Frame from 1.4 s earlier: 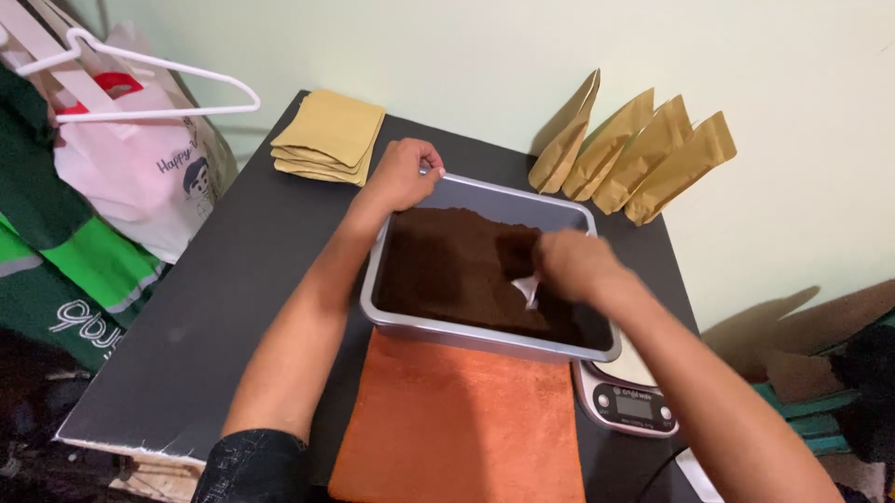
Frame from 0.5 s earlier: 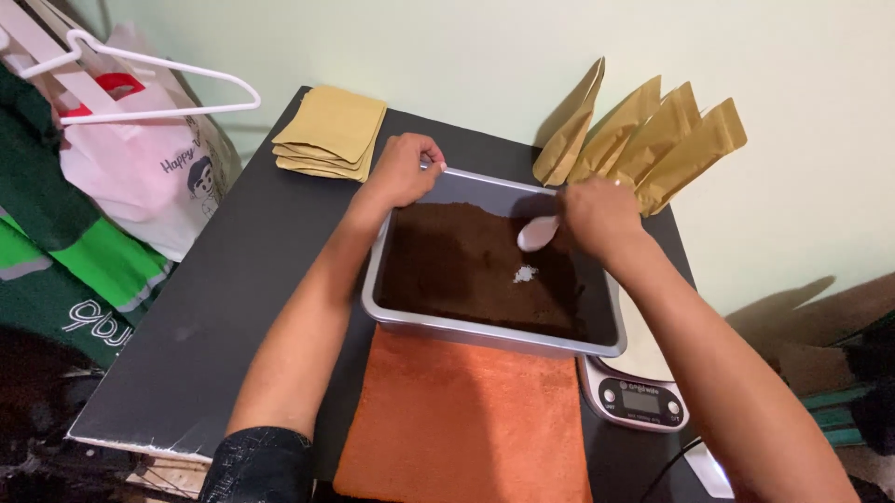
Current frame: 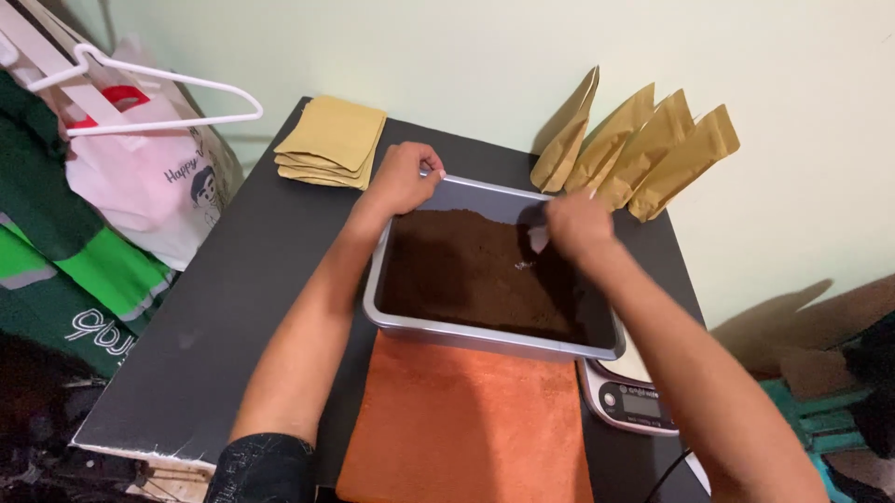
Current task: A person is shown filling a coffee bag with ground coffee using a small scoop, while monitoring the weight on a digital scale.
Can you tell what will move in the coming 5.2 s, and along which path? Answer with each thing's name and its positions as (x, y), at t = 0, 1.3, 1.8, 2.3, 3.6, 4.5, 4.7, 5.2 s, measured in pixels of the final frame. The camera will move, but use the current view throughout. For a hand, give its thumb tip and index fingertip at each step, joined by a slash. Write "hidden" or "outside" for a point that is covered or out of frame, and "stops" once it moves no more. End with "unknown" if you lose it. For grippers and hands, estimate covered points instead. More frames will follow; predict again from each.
white plastic spoon: (543, 235) (478, 218) (446, 220) (435, 220) (440, 237) (469, 246) (507, 241) (469, 254)
left hand: (440, 175)/(440, 174) (438, 171)/(439, 174) (437, 153)/(438, 175) (442, 166)/(438, 175) stops
right hand: (555, 218)/(558, 225) (494, 208)/(494, 211) (464, 206)/(466, 213) (448, 220)/(441, 221) (454, 233)/(451, 237) (480, 229)/(479, 234) (513, 213)/(513, 220) (475, 240)/(478, 242)

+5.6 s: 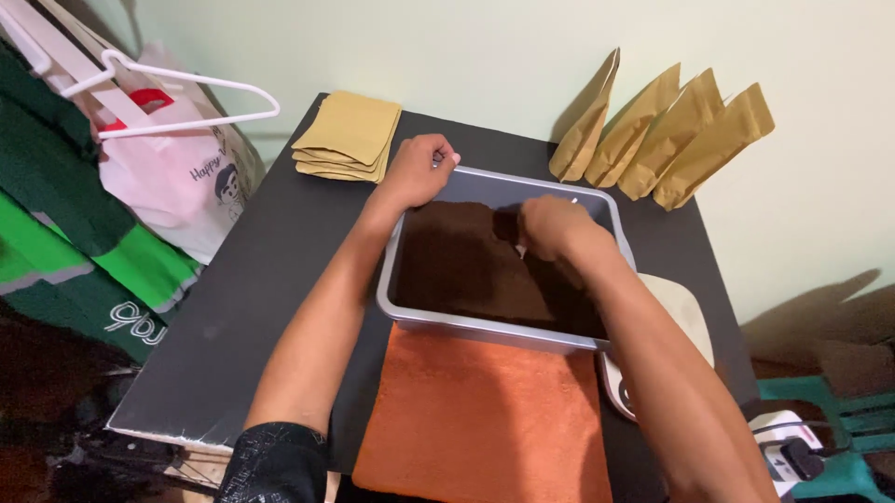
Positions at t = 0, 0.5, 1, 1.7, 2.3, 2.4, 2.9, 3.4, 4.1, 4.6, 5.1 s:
white plastic spoon: (523, 247) (571, 255) (532, 269) (514, 275) (566, 271) (548, 280) (572, 252) (509, 274) (514, 296) (506, 266) (540, 255)
right hand: (534, 237)/(538, 237) (578, 239)/(580, 244) (545, 254)/(547, 266) (533, 272)/(532, 272) (588, 262)/(590, 270) (565, 271)/(571, 275) (595, 256)/(602, 259) (535, 271)/(542, 279) (542, 284)/(546, 301) (518, 264)/(524, 273) (547, 246)/(556, 249)

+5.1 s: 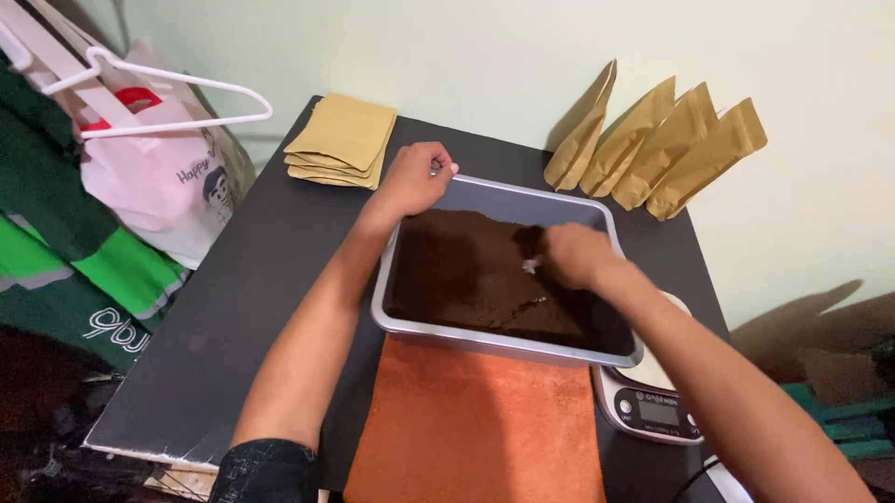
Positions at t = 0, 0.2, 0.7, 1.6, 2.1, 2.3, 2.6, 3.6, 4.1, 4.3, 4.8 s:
white plastic spoon: (533, 264) (499, 250) (550, 270) (485, 269) (512, 262) (488, 265) (552, 277) (439, 265) (446, 262) (476, 241) (493, 256)
right hand: (540, 255)/(549, 258) (515, 249)/(527, 259) (558, 260)/(562, 263) (503, 270)/(507, 271) (524, 264)/(528, 262) (505, 265)/(513, 268) (552, 251)/(559, 260) (472, 270)/(478, 280) (475, 255)/(478, 263) (493, 254)/(493, 254) (496, 256)/(497, 256)

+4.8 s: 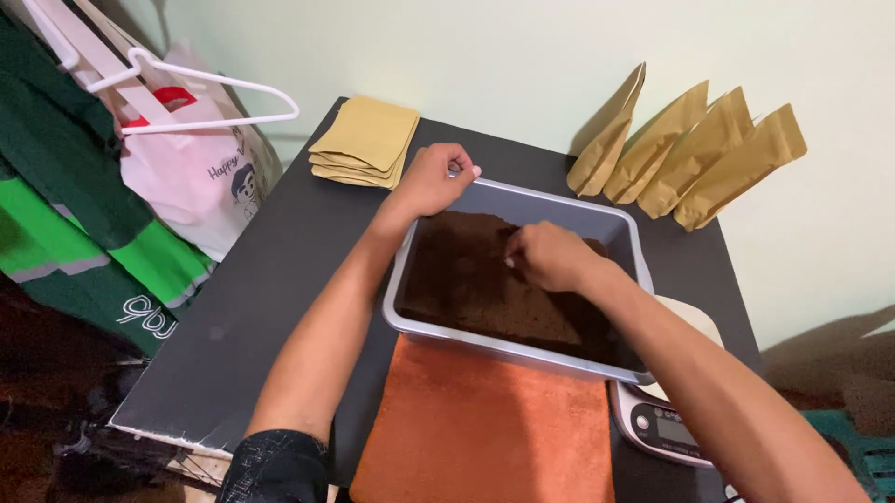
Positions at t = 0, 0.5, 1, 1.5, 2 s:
white plastic spoon: (510, 260) (501, 255) (542, 268) (561, 260) (507, 285)
right hand: (513, 260)/(514, 260) (519, 255)/(528, 257) (557, 256)/(561, 266) (579, 249)/(577, 250) (542, 275)/(533, 285)

